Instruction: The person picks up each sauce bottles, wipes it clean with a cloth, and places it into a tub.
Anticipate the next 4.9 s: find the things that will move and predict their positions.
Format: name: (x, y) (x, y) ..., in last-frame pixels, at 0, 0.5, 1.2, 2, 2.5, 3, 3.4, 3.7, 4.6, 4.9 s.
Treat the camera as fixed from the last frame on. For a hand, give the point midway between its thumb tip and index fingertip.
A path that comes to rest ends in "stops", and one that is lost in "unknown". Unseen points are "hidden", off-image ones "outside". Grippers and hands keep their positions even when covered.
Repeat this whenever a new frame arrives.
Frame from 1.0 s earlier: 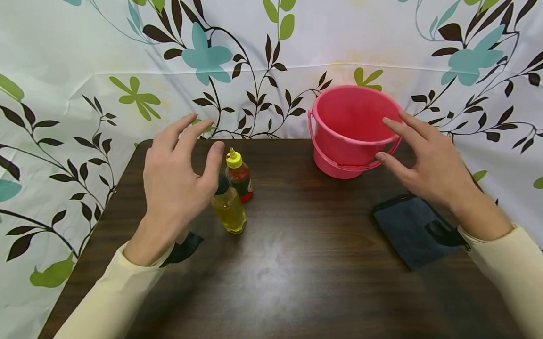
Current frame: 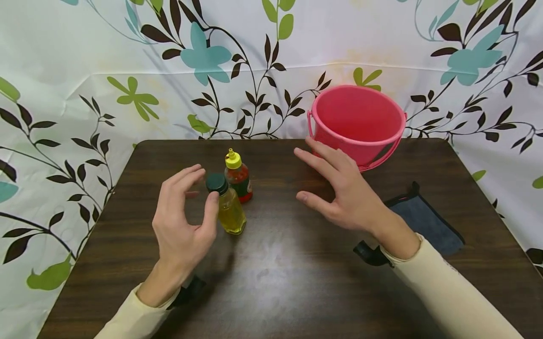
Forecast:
yellow oil bottle with dark green cap: (228, 207) (228, 207) (231, 207) (277, 214) (305, 213) (304, 210) (305, 210) (306, 210) (304, 209) (302, 207)
left hand: (198, 181) (208, 189) (206, 187) (261, 193) (294, 195) (294, 194) (299, 197) stops
right hand: (289, 177) (258, 206) (260, 215) (349, 211) (376, 219) (383, 221) (385, 218) (381, 213) (372, 228) (372, 227)

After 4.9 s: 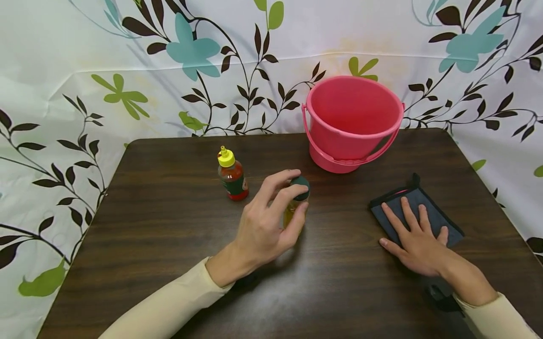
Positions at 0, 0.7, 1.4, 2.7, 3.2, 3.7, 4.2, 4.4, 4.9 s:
folded dark gray cloth: (416, 217) (416, 216) (416, 217) (359, 207) (316, 212) (308, 209) (305, 209) (305, 210) (304, 216)
left hand: (297, 197) (298, 195) (298, 193) (293, 185) (294, 185) stops
right hand: (370, 221) (375, 219) (378, 217) (371, 188) (315, 186) (304, 178) (302, 179) (300, 182) (300, 187)

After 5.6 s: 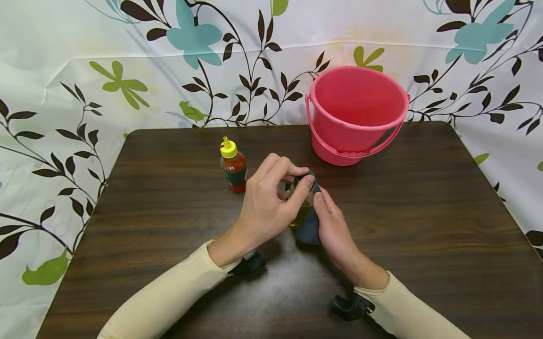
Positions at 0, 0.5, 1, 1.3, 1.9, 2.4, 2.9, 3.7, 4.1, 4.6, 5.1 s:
yellow oil bottle with dark green cap: (304, 204) (305, 204) (304, 205) (305, 204) (303, 205) (304, 205) (303, 206) (302, 203) (300, 198) stops
folded dark gray cloth: (311, 221) (310, 225) (311, 222) (314, 217) (322, 199) (332, 184) (334, 187) (322, 201) (314, 202) (312, 208) (312, 208)
right hand: (303, 187) (301, 190) (301, 186) (305, 182) (315, 169) (337, 154) (337, 159) (318, 174) (308, 171) (305, 182) (308, 182)

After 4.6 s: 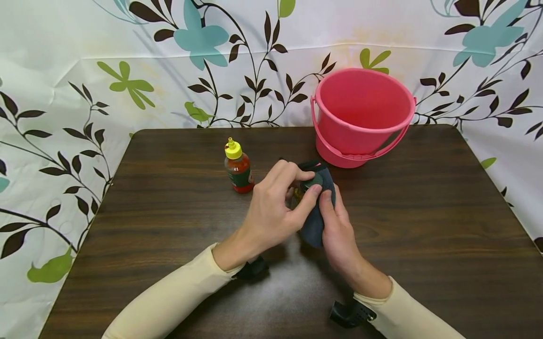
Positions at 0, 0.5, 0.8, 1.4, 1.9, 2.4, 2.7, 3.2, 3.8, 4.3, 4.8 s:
folded dark gray cloth: (316, 210) (317, 211) (317, 213) (316, 217) (314, 221) (316, 219) (319, 216) (326, 202) (335, 186) (345, 177) (344, 180)
right hand: (310, 184) (312, 184) (315, 183) (310, 191) (307, 197) (307, 194) (309, 189) (317, 180) (335, 161) (350, 152) (347, 157)

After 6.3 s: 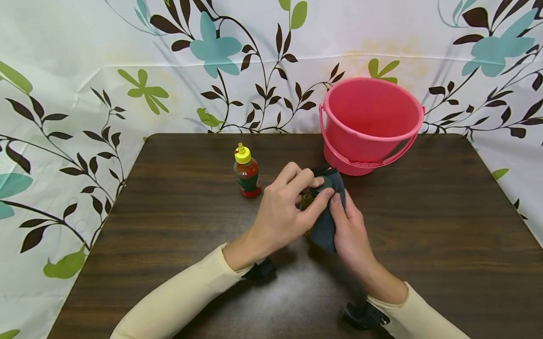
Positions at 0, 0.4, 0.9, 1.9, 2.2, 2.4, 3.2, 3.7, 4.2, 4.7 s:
folded dark gray cloth: (326, 212) (326, 214) (324, 227) (326, 226) (332, 215) (337, 207) (356, 190) (350, 202) (339, 211) (329, 211)
right hand: (318, 190) (319, 191) (314, 203) (316, 199) (323, 190) (330, 185) (362, 169) (349, 181) (336, 186) (322, 186)

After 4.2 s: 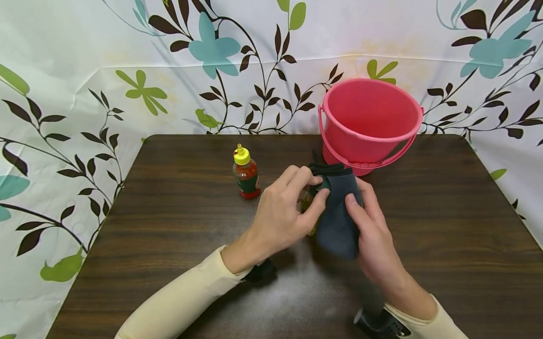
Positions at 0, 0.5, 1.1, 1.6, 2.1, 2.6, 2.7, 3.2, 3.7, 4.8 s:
folded dark gray cloth: (339, 212) (329, 212) (326, 216) (324, 228) (323, 234) (323, 233) (323, 233) (327, 226) (331, 219) (356, 190)
right hand: (336, 187) (321, 187) (322, 190) (320, 197) (316, 202) (315, 202) (315, 202) (316, 198) (323, 191) (364, 163)

